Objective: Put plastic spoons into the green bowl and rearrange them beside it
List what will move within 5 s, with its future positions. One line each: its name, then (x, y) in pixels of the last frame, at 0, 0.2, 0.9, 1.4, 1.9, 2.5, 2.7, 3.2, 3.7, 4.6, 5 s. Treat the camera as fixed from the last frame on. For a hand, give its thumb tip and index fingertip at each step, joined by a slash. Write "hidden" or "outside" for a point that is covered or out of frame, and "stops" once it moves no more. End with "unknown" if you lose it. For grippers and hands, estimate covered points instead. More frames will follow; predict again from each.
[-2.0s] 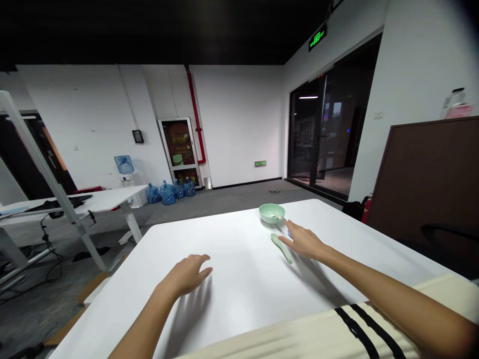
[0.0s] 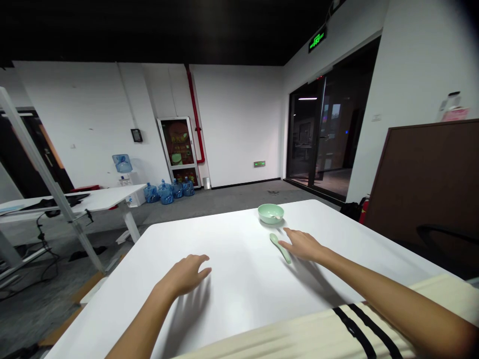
beige plastic spoon: (275, 217) (275, 217) (275, 217) (268, 214) (268, 216) (268, 220) (265, 230) (268, 243) (269, 245) (269, 251) (269, 251)
green plastic spoon: (281, 247) (281, 247) (281, 247) (281, 247) (281, 247) (281, 247) (281, 247) (281, 247) (281, 247) (276, 241) (267, 236)
right hand: (280, 240)/(283, 234) (280, 240)/(283, 233) (269, 210)/(274, 209) (270, 214)/(273, 214) (270, 216)/(272, 213) (271, 226)/(277, 231) (272, 238)/(277, 242) (274, 251)/(276, 251) (273, 256)/(275, 253) (280, 251)/(281, 249) (268, 242)/(274, 246)

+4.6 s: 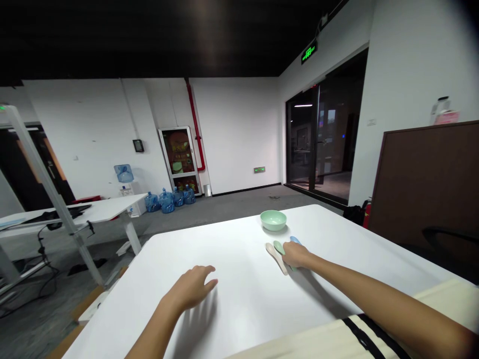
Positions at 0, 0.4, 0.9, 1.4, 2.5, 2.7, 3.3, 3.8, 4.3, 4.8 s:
green plastic spoon: (281, 249) (272, 244) (250, 254) (254, 259) (256, 262) stops
right hand: (286, 259)/(287, 257) (273, 250)/(280, 254) (256, 261)/(259, 265) (258, 266)/(259, 264) (272, 248)/(282, 255) (276, 248)/(284, 250) (289, 249)/(289, 235) (290, 250)/(289, 236) (290, 251)/(289, 237) (279, 251)/(288, 254)

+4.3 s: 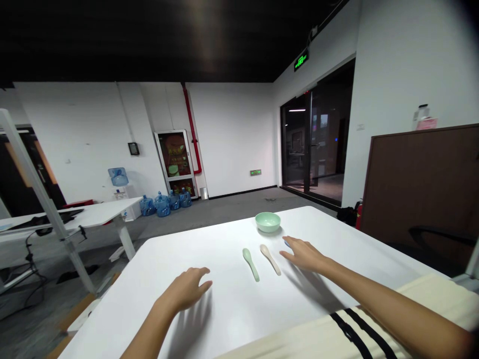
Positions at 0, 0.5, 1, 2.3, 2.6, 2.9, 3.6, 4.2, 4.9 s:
beige plastic spoon: (270, 258) (270, 258) (266, 256) (265, 223) (267, 224) (268, 225) stops
right hand: (282, 251)/(282, 238) (272, 252)/(281, 254) (272, 268)/(276, 266) (267, 223)/(272, 223) (268, 224)/(272, 226) (267, 222)/(273, 226) (276, 248)/(278, 240) (279, 251)/(280, 239) (277, 243)/(279, 239)

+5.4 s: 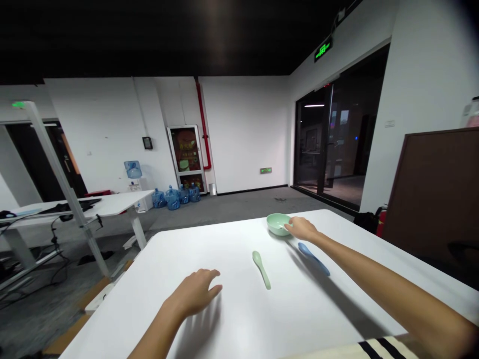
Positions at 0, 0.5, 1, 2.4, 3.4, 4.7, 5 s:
beige plastic spoon: (284, 228) (282, 228) (286, 227) (321, 253) (323, 254) (316, 250) (316, 250)
blue plastic spoon: (314, 258) (314, 258) (314, 258) (314, 258) (314, 258) (293, 260) (293, 261)
right hand: (285, 225)/(290, 225) (283, 228)/(287, 232) (292, 225)/(294, 229) (331, 256)/(332, 257) (330, 258)/(333, 260) (298, 265)/(300, 265) (297, 266)/(300, 266)

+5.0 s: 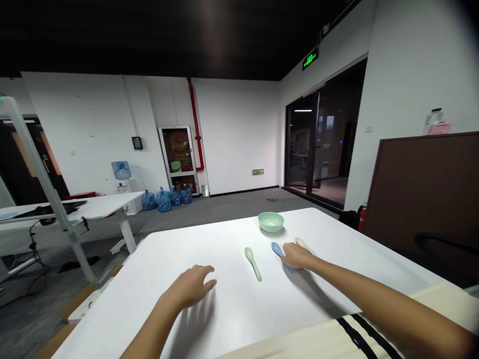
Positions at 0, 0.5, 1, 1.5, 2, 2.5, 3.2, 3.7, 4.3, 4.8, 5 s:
right hand: (285, 259)/(288, 258) (282, 238)/(286, 237) (293, 246)/(294, 228) (293, 247)/(294, 230) (294, 248)/(294, 230) (294, 249)/(294, 231) (294, 249)/(293, 233) (293, 250)/(292, 234) (303, 236)/(308, 234) (317, 259)/(318, 255) (310, 248)/(312, 247)

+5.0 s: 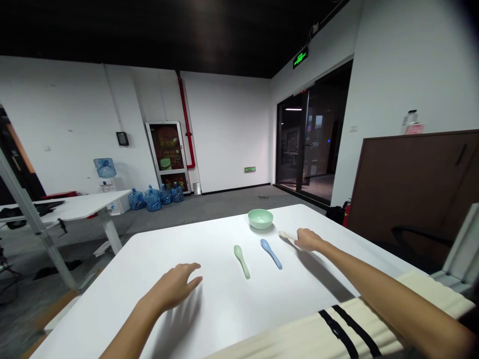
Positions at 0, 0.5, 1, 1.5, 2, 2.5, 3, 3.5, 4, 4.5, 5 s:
beige plastic spoon: (290, 238) (265, 216) (261, 221) (263, 223) (263, 223) (263, 223) (263, 223) (263, 223) (261, 221) (263, 217) (281, 219)
right hand: (296, 244)/(299, 242) (269, 216)/(273, 217) (265, 220)/(268, 218) (270, 217)/(274, 218) (278, 239)/(280, 227) (277, 242)/(279, 231) (272, 225)/(275, 221) (264, 217)/(268, 217) (263, 219)/(266, 220) (265, 216)/(270, 220) (285, 227)/(291, 233)

